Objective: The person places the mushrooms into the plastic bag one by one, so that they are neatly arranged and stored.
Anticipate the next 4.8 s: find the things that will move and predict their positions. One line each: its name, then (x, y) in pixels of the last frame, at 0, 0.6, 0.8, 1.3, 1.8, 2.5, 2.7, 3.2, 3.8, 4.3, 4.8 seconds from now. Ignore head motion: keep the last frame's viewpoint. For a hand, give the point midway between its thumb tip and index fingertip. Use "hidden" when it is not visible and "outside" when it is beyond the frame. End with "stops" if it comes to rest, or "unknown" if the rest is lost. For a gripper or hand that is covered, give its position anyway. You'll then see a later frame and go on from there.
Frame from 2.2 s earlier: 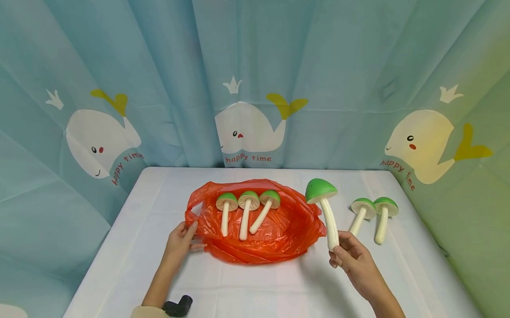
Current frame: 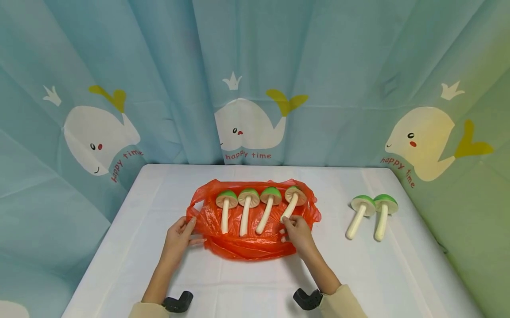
green-capped toy mushroom: (361, 212) (361, 212) (361, 212) (361, 212) (361, 212) (361, 211) (361, 211) (361, 211) (354, 206) (354, 202) (338, 193)
left hand: (196, 219) (196, 219) (196, 219) (196, 219) (201, 224) (209, 234) (209, 235) (205, 235) (204, 235) (203, 231) (204, 230)
right hand: (284, 219) (276, 228) (277, 227) (297, 230) (338, 223) (356, 229) (356, 231) (355, 237) (359, 223) (359, 226) (345, 228)

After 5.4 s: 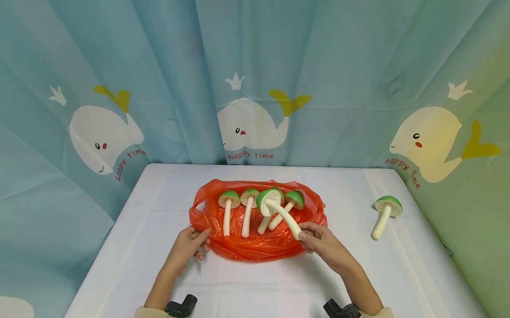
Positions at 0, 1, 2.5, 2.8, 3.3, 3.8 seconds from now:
green-capped toy mushroom: (277, 208) (242, 214) stops
right hand: (297, 234) (260, 235) (313, 228) (342, 229) (377, 234) (380, 235)

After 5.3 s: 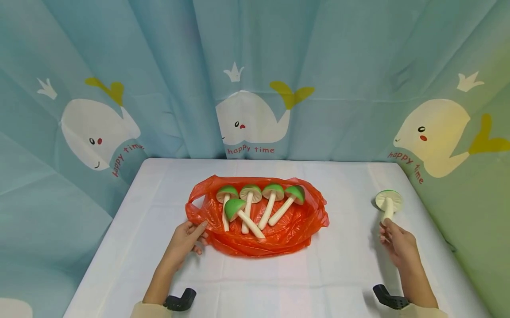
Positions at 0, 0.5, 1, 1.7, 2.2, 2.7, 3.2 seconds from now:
green-capped toy mushroom: (389, 207) (370, 197) (365, 190) (325, 190) (279, 200) (263, 208) (262, 211)
right hand: (384, 222) (383, 221) (378, 220) (341, 222) (302, 226) (283, 228) (285, 230)

